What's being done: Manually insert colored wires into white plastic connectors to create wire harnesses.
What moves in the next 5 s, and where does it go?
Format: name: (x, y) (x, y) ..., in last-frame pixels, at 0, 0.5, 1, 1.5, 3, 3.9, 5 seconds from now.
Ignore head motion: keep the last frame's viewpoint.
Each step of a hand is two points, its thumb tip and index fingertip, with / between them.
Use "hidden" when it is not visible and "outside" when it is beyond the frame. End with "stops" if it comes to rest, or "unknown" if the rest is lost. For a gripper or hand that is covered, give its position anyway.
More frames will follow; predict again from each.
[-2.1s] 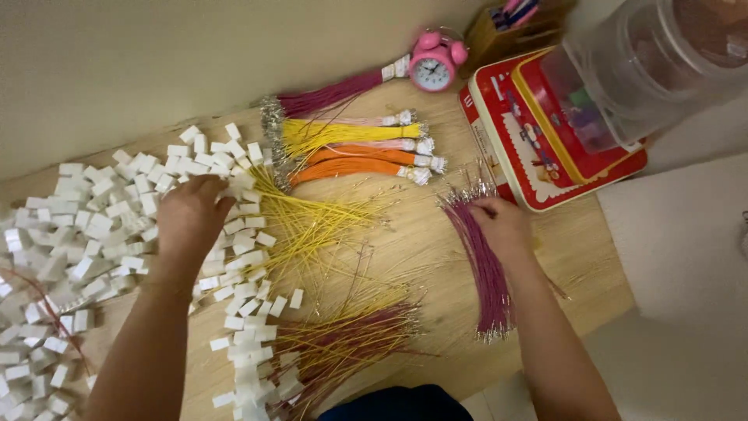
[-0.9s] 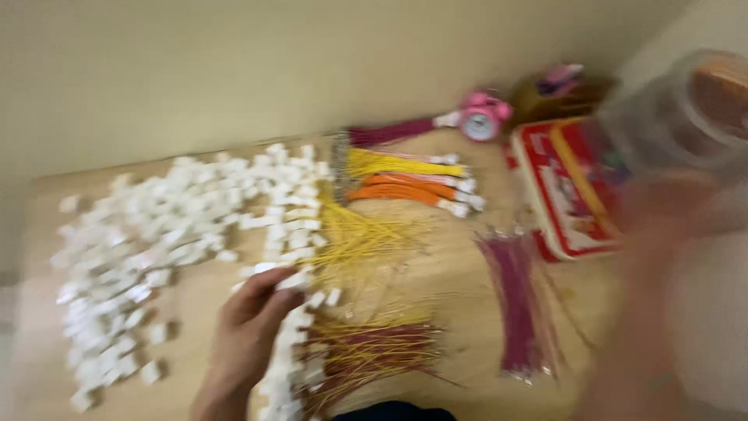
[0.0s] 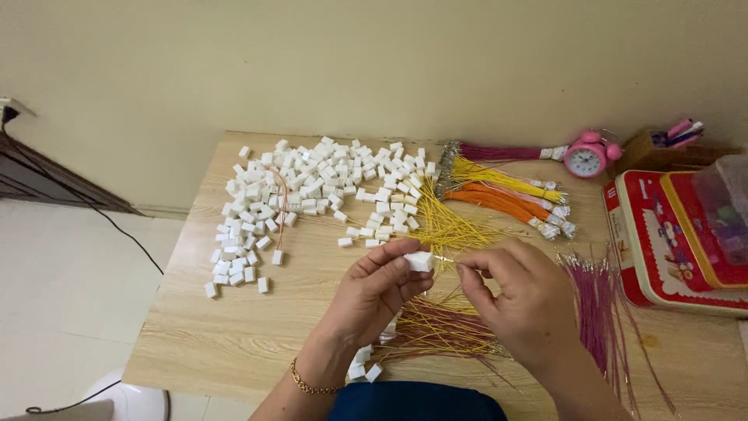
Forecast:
white connector with yellow wire: (418, 262) (423, 264) (427, 267) (429, 268) (432, 267) stops
left hand: (403, 263)/(415, 245) (409, 260)/(420, 246) (412, 264)/(422, 251) (414, 266)/(425, 253) (420, 263)/(429, 251) (417, 264)/(427, 253) (422, 261)/(432, 249)
right hand: (467, 271)/(467, 263) (469, 274)/(469, 269) (467, 277)/(468, 276) (462, 283)/(458, 274) (461, 279)/(463, 275) (466, 280)/(463, 276) (463, 283)/(465, 284)

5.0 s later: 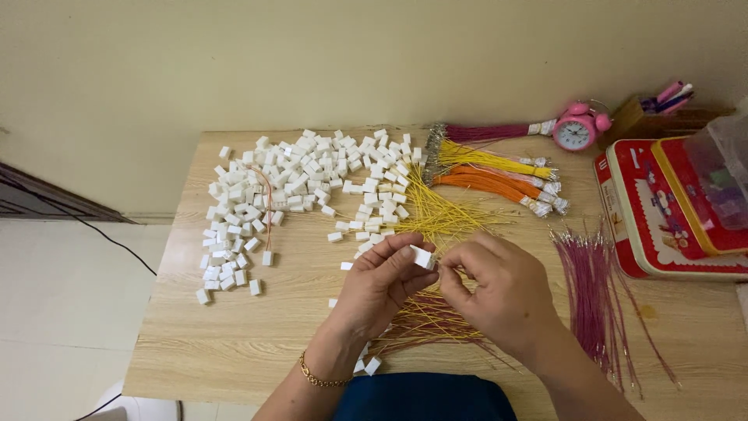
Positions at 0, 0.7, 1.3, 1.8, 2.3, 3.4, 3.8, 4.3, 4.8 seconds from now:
white connector with yellow wire: (422, 257) (422, 261) (417, 258) (424, 261) (406, 265) (367, 302) hidden hidden hidden
purple wire with metal terminals: (439, 263) (440, 267) (434, 264) (440, 264) (420, 267) (427, 312) hidden hidden hidden
left hand: (408, 252)/(418, 238) (407, 256)/(417, 243) (405, 253)/(414, 241) (411, 259)/(416, 246) (394, 263)/(398, 251) (364, 301)/(368, 298) (355, 279)/(354, 274) (370, 180)/(371, 174) (392, 173)/(391, 167)
right hand: (449, 271)/(450, 272) (450, 268)/(449, 267) (445, 269)/(446, 267) (446, 267)/(446, 267) (424, 276)/(423, 274) (440, 314)/(430, 309) (470, 303)/(468, 294) (612, 263)/(622, 265) (613, 252)/(619, 259)

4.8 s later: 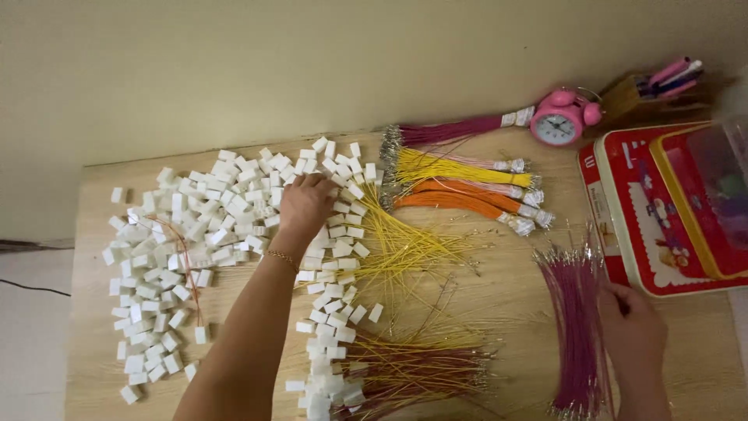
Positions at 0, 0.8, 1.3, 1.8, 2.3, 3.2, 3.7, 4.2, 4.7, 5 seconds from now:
white connector with yellow wire: hidden (291, 267) (292, 308) (307, 319) (359, 323) (360, 364) (357, 368) (372, 384) (367, 392) (363, 380)
purple wire with metal terminals: hidden hidden hidden (623, 352) (683, 371) outside outside outside outside (384, 420)
left hand: (334, 196)/(333, 186) (287, 285)/(287, 249) (284, 321)/(288, 305) (311, 338)/(306, 308) (343, 339)/(354, 311) (338, 370)/(352, 340) (333, 374)/(350, 338) (351, 388)/(361, 357) (350, 396)/(360, 364) (346, 386)/(356, 356)
right hand: (601, 291)/(605, 293) (554, 271)/(560, 268) (556, 272)/(566, 276) (615, 281)/(612, 280) (662, 294)/(652, 278) outside outside outside outside outside

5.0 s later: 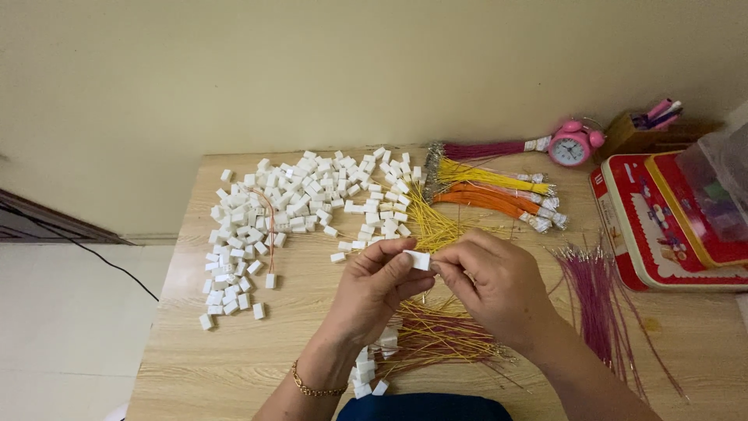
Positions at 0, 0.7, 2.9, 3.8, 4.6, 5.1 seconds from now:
purple wire with metal terminals: hidden hidden hidden (592, 280) (556, 264) (559, 280)
left hand: (406, 261)/(413, 244) (404, 263)/(411, 247) (370, 219)/(374, 208) (358, 212)/(365, 201) (379, 192)/(383, 186) (371, 191)/(371, 189)
right hand: (441, 267)/(441, 266) (439, 274)/(438, 272) (613, 243)/(608, 235) (587, 245)/(591, 237) (557, 222)/(556, 211) (551, 237)/(548, 225)

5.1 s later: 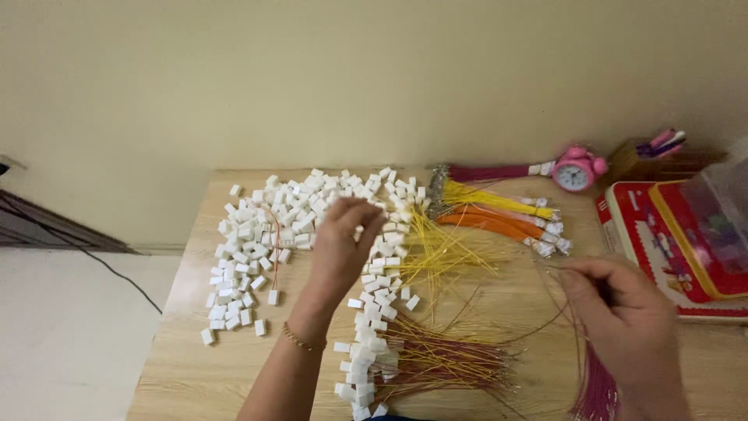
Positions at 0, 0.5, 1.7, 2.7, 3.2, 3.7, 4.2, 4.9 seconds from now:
white connector with yellow wire: hidden (361, 220) (420, 281) (440, 298) (438, 299) (439, 299) (403, 308) (381, 311)
purple wire with metal terminals: (575, 327) (580, 317) (462, 293) (460, 303) (455, 302) (454, 302) (465, 351) hidden
left hand: (382, 219)/(382, 216) (362, 223)/(362, 219) (405, 279)/(416, 265) (427, 296)/(436, 281) (427, 298)/(433, 286) (427, 299)/(430, 287) (399, 310)/(399, 299) (376, 319)/(370, 309)
right hand: (567, 281)/(565, 268) (560, 289)/(558, 276) (468, 301)/(467, 293) (465, 306)/(469, 307) (458, 310)/(457, 307) (455, 306)/(454, 304) (442, 319)/(435, 298) (553, 234)/(555, 234)

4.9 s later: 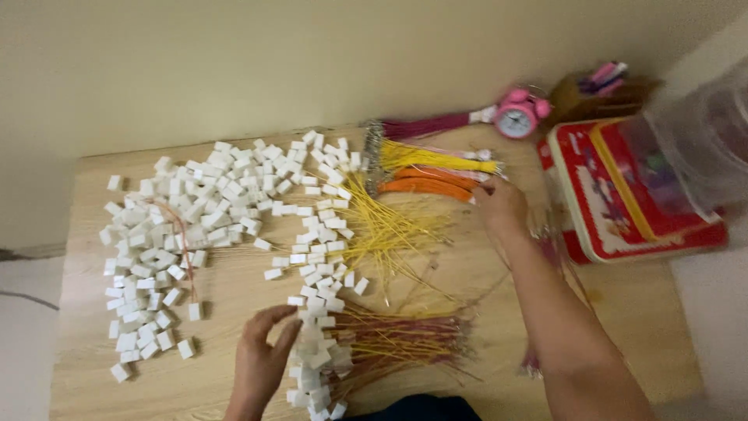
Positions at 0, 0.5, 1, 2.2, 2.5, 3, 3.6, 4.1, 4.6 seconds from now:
white connector with yellow wire: hidden hidden hidden (302, 286) (303, 303) (303, 319) (315, 309) (324, 315) (338, 322)
purple wire with metal terminals: hidden hidden hidden (360, 295) (357, 317) (357, 326) (359, 321) (361, 323) (358, 330)
left hand: (298, 326)/(292, 314) (290, 201)/(294, 192) (309, 189)/(315, 176) (296, 302)/(295, 274) (277, 303)/(295, 289) (283, 319)/(294, 297) (292, 312)/(305, 284) (306, 319)/(314, 294) (324, 327)/(332, 302)
right hand: (477, 192)/(480, 191) (497, 183)/(501, 181) (560, 229)/(559, 227) (368, 306)/(364, 296) (368, 322)/(364, 319) (374, 327)/(370, 330) (376, 330)/(376, 331) (376, 331)/(376, 331) (369, 334)/(371, 336)

